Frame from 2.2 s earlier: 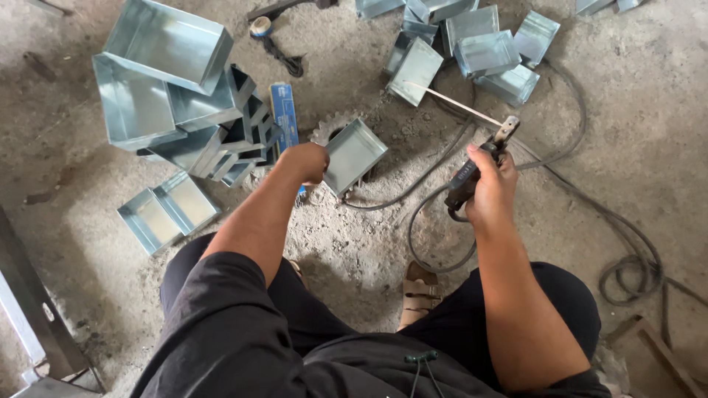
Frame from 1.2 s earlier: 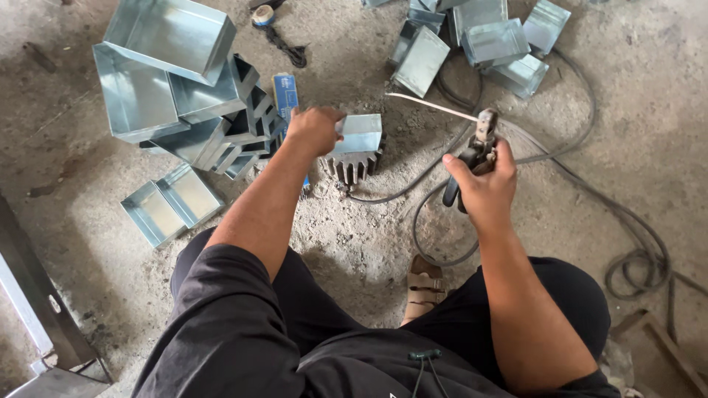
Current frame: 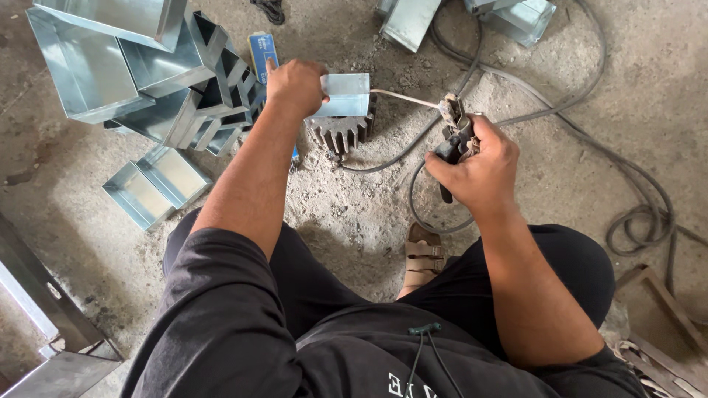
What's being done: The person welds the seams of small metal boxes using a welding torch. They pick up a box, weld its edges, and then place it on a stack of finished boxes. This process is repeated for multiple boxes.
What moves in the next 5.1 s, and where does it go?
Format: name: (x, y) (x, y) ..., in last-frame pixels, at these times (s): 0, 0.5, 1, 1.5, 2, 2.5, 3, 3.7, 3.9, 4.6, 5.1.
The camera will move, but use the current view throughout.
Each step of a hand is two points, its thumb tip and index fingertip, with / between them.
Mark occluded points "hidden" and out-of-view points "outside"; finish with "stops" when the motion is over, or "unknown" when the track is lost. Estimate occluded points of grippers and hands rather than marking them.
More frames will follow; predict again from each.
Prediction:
welding electrode holder with rod: (455, 138) (452, 137) (452, 138) (463, 132) (470, 130) (453, 134) (448, 134) (445, 133) (456, 127) stops
left hand: (325, 99)/(325, 74) (323, 96)/(319, 83) (318, 90)/(316, 79) (321, 85)/(321, 43) (307, 96)/(311, 95) (314, 93)/(322, 84) (315, 89)/(325, 84) (310, 91)/(307, 76) (313, 91)/(310, 81) (318, 93)/(325, 87) (321, 94)/(326, 78)
right hand: (433, 150)/(451, 138) (431, 149)/(447, 134) (430, 152)/(448, 143) (436, 144)/(464, 129) (443, 141)/(469, 125) (430, 143)/(451, 122) stops

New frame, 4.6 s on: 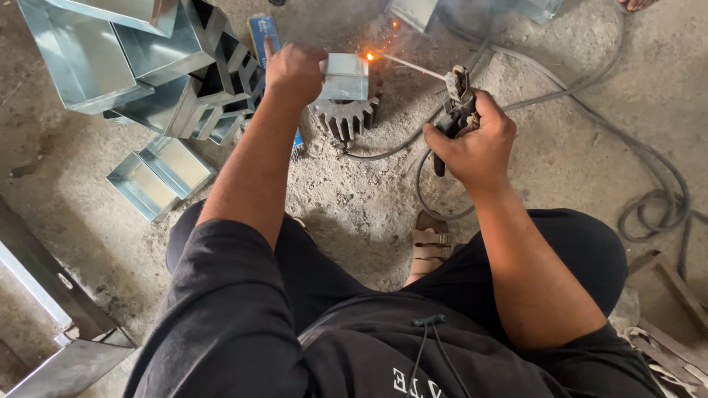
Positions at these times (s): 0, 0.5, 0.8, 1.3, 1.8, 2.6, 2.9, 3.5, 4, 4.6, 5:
welding electrode holder with rod: (455, 112) (452, 112) (452, 112) (458, 111) (450, 114) (450, 114) (453, 115) (481, 103) (481, 102) (480, 108) (471, 121)
small galvanized metal box: (344, 77) (344, 76) (346, 75) (344, 76) (344, 77) (344, 79) (346, 79) (341, 83) (316, 85) (340, 68) (343, 85)
left hand: (316, 78)/(324, 72) (319, 79)/(325, 63) (313, 75)/(313, 62) (316, 72)/(323, 59) (313, 77)/(321, 70) (314, 79)/(324, 64) (315, 79)/(315, 66) (311, 85)/(320, 72) (286, 91)/(263, 75) (316, 75)/(319, 50) (318, 90)/(326, 67)
right hand: (429, 124)/(452, 105) (428, 126)/(450, 109) (428, 127)/(446, 111) (432, 122)/(456, 110) (427, 126)/(447, 112) (425, 126)/(446, 114) (431, 132)/(450, 107) (446, 108)/(482, 104) (446, 110)/(479, 107) (449, 114)/(478, 108) (444, 135)/(470, 121)

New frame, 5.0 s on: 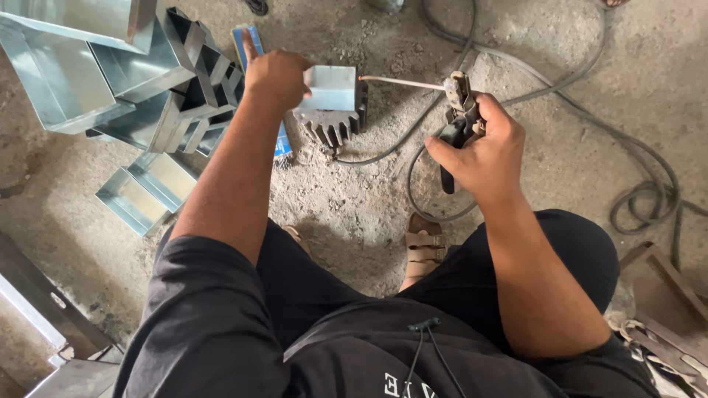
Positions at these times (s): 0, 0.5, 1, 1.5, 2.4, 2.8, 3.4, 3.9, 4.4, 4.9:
welding electrode holder with rod: (458, 122) (446, 123) (446, 124) (450, 121) (473, 109) (470, 110) (444, 117) (446, 115) (445, 118) (453, 109)
left hand: (305, 94)/(312, 70) (305, 88)/(309, 60) (301, 85)/(309, 79) (304, 90)/(307, 74) (301, 101)/(309, 98) (306, 71)/(314, 51) (307, 74)/(319, 64) (302, 76)/(311, 77) (307, 66)/(312, 63) (305, 75)/(306, 64)
right hand: (432, 136)/(458, 121) (424, 137)/(444, 110) (422, 136)/(441, 114) (430, 132)/(443, 102) (444, 119)/(472, 103) (442, 120)/(472, 105) (418, 130)/(441, 104) (425, 129)/(441, 98) (422, 130)/(440, 100) (426, 115)/(452, 98)

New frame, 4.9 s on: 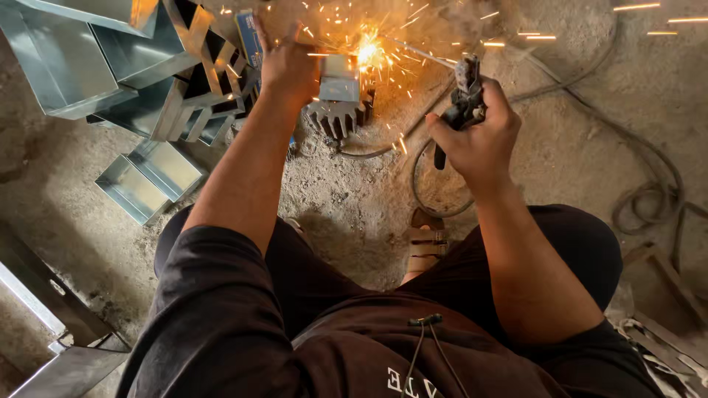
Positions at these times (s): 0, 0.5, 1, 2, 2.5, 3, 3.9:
welding electrode holder with rod: (460, 107) (443, 112) (443, 113) (484, 90) (508, 78) (526, 69) (488, 126)
small galvanized metal box: (338, 78) (338, 76) (339, 75) (335, 72) (342, 98) hidden hidden
left hand: (312, 69)/(314, 58) (307, 68)/(320, 62) (307, 71)/(313, 74) (306, 65)/(316, 53) (309, 99)/(326, 85) unknown
right hand: (433, 113)/(460, 96) (419, 122)/(442, 106) (420, 126)/(439, 94) (442, 99)/(488, 72) (474, 70)/(509, 63) (497, 62)/(522, 63) (492, 103)/(491, 107)

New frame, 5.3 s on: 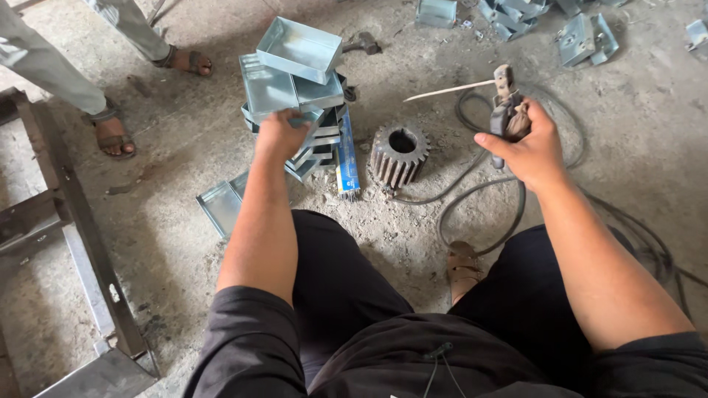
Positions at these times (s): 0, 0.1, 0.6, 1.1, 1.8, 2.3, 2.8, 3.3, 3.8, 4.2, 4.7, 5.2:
welding electrode holder with rod: (503, 113) (489, 123) (419, 144) (410, 139) (417, 128) (411, 127) (416, 126) (426, 112) (424, 109) (471, 95) (490, 108) (551, 105)
left hand: (310, 129)/(302, 117) (299, 129)/(288, 112) (287, 160)/(293, 144) (285, 160)/(290, 146) (289, 159)/(290, 144) (288, 160)/(289, 145) (290, 162)/(291, 146) (290, 164)/(290, 149) (287, 166)/(288, 151) (288, 166)/(287, 152) (306, 160)/(302, 145) (315, 138)/(312, 127)
right hand: (478, 140)/(504, 114) (467, 147)/(486, 128) (402, 165)/(422, 142) (395, 162)/(421, 130) (396, 149)/(417, 130) (395, 149)/(415, 127) (397, 144)/(419, 125) (404, 133)/(426, 119) (400, 128)/(422, 117) (441, 111)/(471, 97) (462, 121)/(490, 105) (509, 114)/(571, 90)

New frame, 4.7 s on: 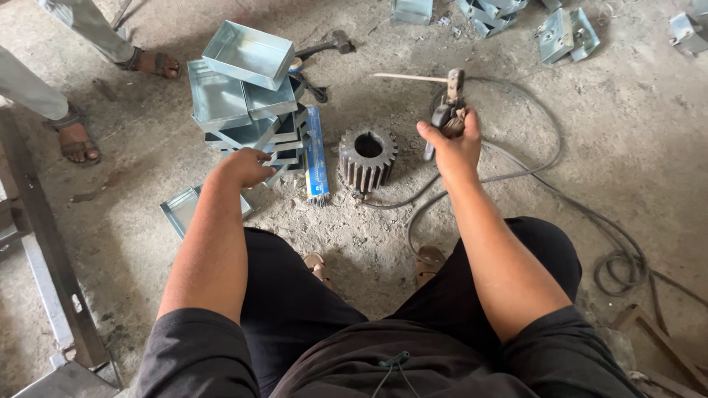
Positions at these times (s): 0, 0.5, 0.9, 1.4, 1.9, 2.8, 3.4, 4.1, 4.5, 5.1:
welding electrode holder with rod: (447, 108) (508, 101) (490, 122) (461, 113) (459, 107) (493, 89) (488, 105) (525, 83) (517, 80) (502, 94)
small galvanized metal box: (243, 206) (243, 206) (243, 206) (243, 206) (243, 206) (292, 194) (286, 199) (295, 157) (336, 136) (341, 156)
left hand: (272, 174)/(268, 157) (276, 151)/(273, 139) (167, 167)/(173, 171) (242, 237)/(228, 222) (247, 222)/(246, 223) (289, 197)/(297, 197) (281, 218)/(282, 208) (285, 161)/(280, 151) (317, 135)/(323, 129) (330, 165)/(326, 161)
right hand: (420, 124)/(447, 105) (468, 112)/(527, 84) (463, 133)/(489, 106) (444, 131)/(458, 114) (439, 131)/(459, 99) (468, 115)/(490, 94) (462, 121)/(486, 103) (495, 86)/(522, 87) (487, 89)/(514, 82) (477, 102)/(501, 94)

